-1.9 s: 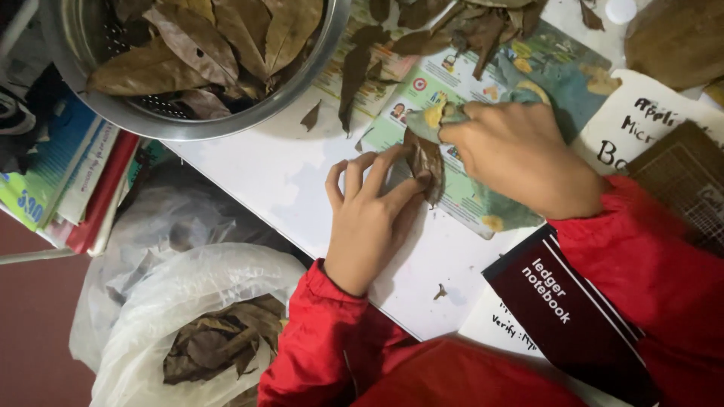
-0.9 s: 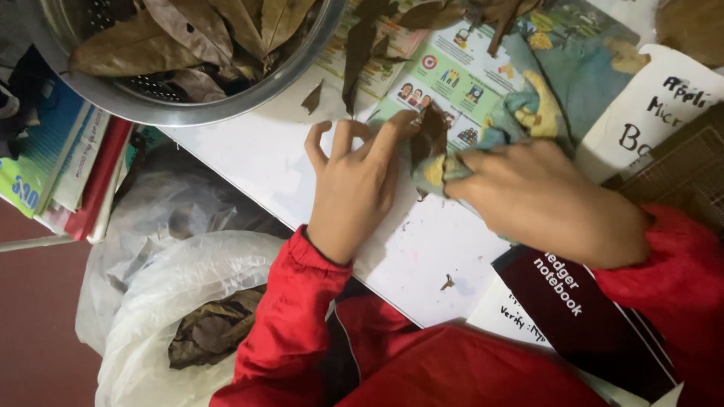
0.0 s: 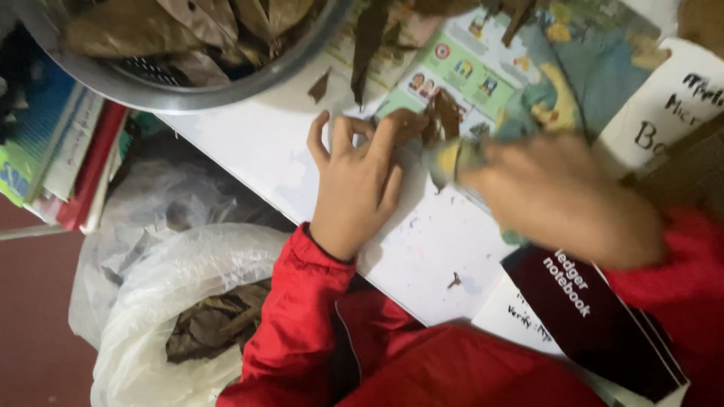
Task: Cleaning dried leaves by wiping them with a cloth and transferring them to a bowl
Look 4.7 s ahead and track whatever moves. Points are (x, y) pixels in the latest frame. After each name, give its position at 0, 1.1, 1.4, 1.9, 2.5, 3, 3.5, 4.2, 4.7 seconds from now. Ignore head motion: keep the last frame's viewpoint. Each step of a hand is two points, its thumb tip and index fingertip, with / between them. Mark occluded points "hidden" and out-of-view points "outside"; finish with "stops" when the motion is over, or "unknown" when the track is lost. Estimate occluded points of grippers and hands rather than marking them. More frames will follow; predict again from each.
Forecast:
blue-green and yellow cloth: (537, 113) (549, 145) (550, 148) (562, 142) (539, 102) (530, 92) (533, 89) (526, 116) (526, 110)
left hand: (389, 172)/(400, 122) (451, 164)/(431, 155) (426, 171)/(421, 179) (414, 145)/(405, 123) (413, 186)/(413, 167) (426, 187)/(421, 167) (425, 194)/(430, 170) (428, 197)/(423, 182) (425, 191)/(423, 171)
right hand: (504, 175)/(493, 184) (507, 150)/(556, 145) (503, 148)/(562, 135) (505, 136)/(569, 110) (490, 140)/(506, 170) (492, 122)/(509, 160) (493, 132)/(490, 149) (475, 189)/(467, 192) (476, 154)/(490, 143)

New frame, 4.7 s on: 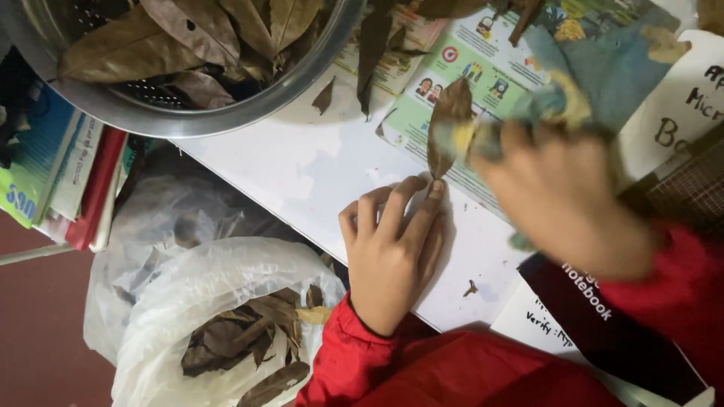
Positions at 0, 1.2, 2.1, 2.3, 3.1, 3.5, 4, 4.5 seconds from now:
blue-green and yellow cloth: (541, 111) (554, 83) (570, 74) (571, 92) (564, 78) (563, 73) (576, 69) (573, 69)
narrow brown dried leaf: (449, 127) (453, 124) (456, 121) (457, 112) (450, 121) outside (199, 24) (199, 24)
left hand: (440, 203)/(438, 184) (456, 211)/(432, 208) (449, 181)/(442, 185) (446, 183)/(442, 181) (409, 204)/(405, 205) (182, 16)/outside outside outside
right hand: (489, 158)/(504, 147) (515, 124)/(502, 119) (507, 118)/(505, 102) (511, 156)/(499, 152) (499, 115)/(500, 120) (501, 114)/(493, 108) (509, 123)/(509, 129) (510, 118)/(509, 128)

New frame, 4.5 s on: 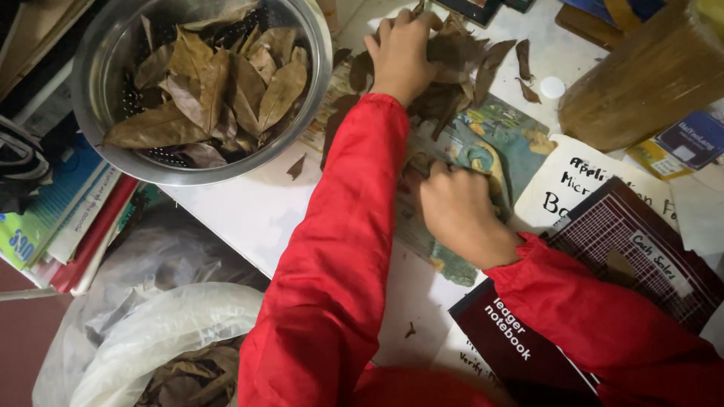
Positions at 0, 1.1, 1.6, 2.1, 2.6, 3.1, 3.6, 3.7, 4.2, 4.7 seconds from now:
blue-green and yellow cloth: (475, 161) (474, 197) (470, 170) (465, 173) (465, 172) (473, 152) (463, 155) (456, 158) (449, 174) (452, 170)
broad glossy brown dried leaf: hidden (386, 194) (386, 186) (387, 186) (374, 186) (387, 191) (379, 193) (379, 187) (380, 179) (381, 180)
left hand: (434, 68)/(437, 27) (405, 227)/(383, 192) (370, 219)/(389, 171) (376, 226)/(389, 169) (391, 239)/(375, 144) (378, 226)/(385, 206) (369, 249)/(367, 229) (371, 250)/(364, 225) (358, 245)/(353, 230) (355, 244)/(350, 227)
right hand: (436, 192)/(437, 200) (460, 187)/(485, 195) (446, 213)/(460, 227) (439, 207)/(433, 212) (419, 215)/(414, 213) (425, 170)/(430, 171) (420, 179)/(422, 183) (402, 194)/(409, 195) (394, 227)/(404, 237) (399, 207)/(407, 210)

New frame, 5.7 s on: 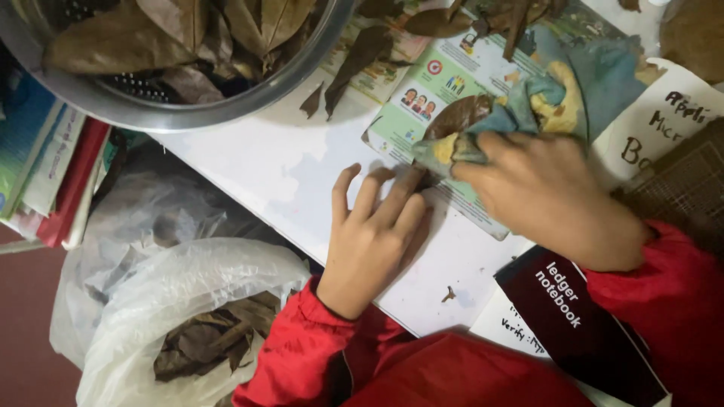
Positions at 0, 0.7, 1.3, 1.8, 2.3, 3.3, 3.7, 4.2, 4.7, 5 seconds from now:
blue-green and yellow cloth: (541, 107) (565, 93) (576, 78) (567, 76) (563, 88) (553, 94) (561, 85) (546, 92) (548, 107) (550, 107)
broad glossy brown dried leaf: (455, 124) (448, 138) (451, 135) (439, 116) (431, 127) (439, 141) (444, 145) (443, 137) stops
left hand: (427, 200)/(412, 206) (416, 185)/(404, 203) (421, 194)/(439, 175) (420, 180)/(434, 168) (422, 203)/(429, 176) (422, 214)/(431, 191) (419, 215)/(431, 191) (423, 206)/(429, 185) (425, 203)/(428, 189) (431, 203)/(433, 184)
right hand: (488, 172)/(471, 177) (520, 140)/(518, 135) (518, 107)/(511, 107) (546, 91)/(533, 92) (475, 102)/(482, 129) (483, 135)/(480, 138) (496, 131)/(487, 132) (487, 182)/(477, 161) (508, 199)/(473, 202) (545, 173)/(472, 179)

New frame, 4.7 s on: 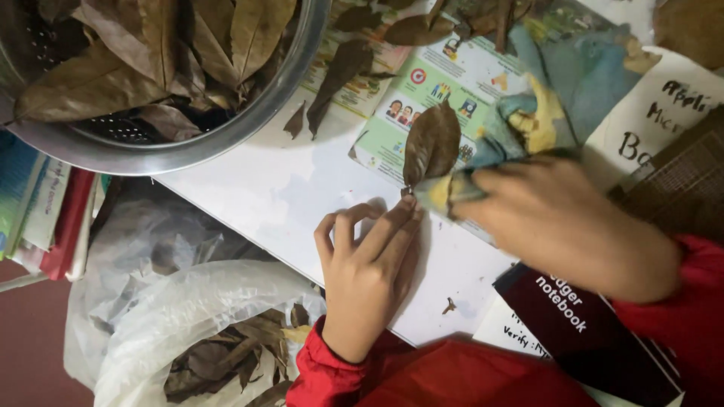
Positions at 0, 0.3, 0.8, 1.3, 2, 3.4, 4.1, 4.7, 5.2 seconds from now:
blue-green and yellow cloth: (537, 113) (540, 112) (540, 117) (543, 117) (540, 115) (558, 94) (536, 105) (564, 133) (558, 99)
broad glossy brown dried leaf: (431, 145) (431, 145) (431, 144) (427, 145) (416, 150) (137, 72) stops
small notched brown dried leaf: hidden hidden hidden hidden hidden hidden (426, 20) (462, 151) (442, 155)
left hand: (414, 224)/(417, 209) (420, 223)/(421, 204) (419, 229)/(422, 209) (424, 236)/(412, 231) (417, 231)/(412, 240) outside (406, 26)/(424, 13) (440, 188)/(437, 178) (431, 227)/(422, 201)
right hand: (501, 208)/(466, 213) (539, 180)/(464, 188) (507, 208)/(481, 195) (488, 214)/(458, 210) (464, 207)/(461, 208) (473, 141)/(479, 143) (482, 144)/(480, 143) (526, 97)/(519, 116) (506, 143)/(504, 172)

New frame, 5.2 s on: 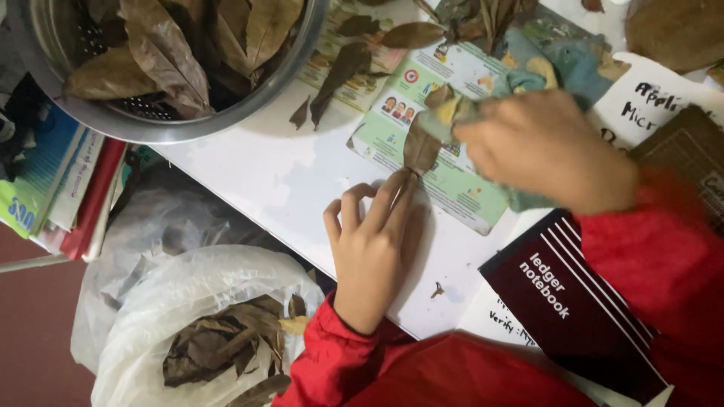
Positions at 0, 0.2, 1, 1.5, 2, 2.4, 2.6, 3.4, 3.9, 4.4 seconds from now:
blue-green and yellow cloth: (532, 88) (523, 88) (514, 104) (515, 109) (514, 120) (517, 110) (514, 119) (532, 94) (517, 110) (535, 129)
small notched brown dried leaf: (427, 133) (426, 130) (431, 117) (435, 112) (437, 119) (438, 132) (447, 126) (438, 141) (439, 148) (428, 140)
left hand: (417, 200)/(409, 176) (414, 199)/(410, 173) (413, 198)/(407, 180) (408, 195)/(403, 177) (420, 200)/(405, 181) (429, 202)/(406, 182) (426, 197)/(405, 194) (408, 200)/(404, 200) (421, 174)/(406, 189) (395, 184)/(397, 182)
right hand: (488, 129)/(488, 157) (469, 147)/(473, 156) (463, 188)/(448, 184) (457, 183)/(444, 184) (450, 202)/(447, 205) (479, 166)/(474, 165) (467, 206)/(470, 219) (506, 152)/(492, 134) (478, 166)/(475, 165) (528, 99)/(529, 107)

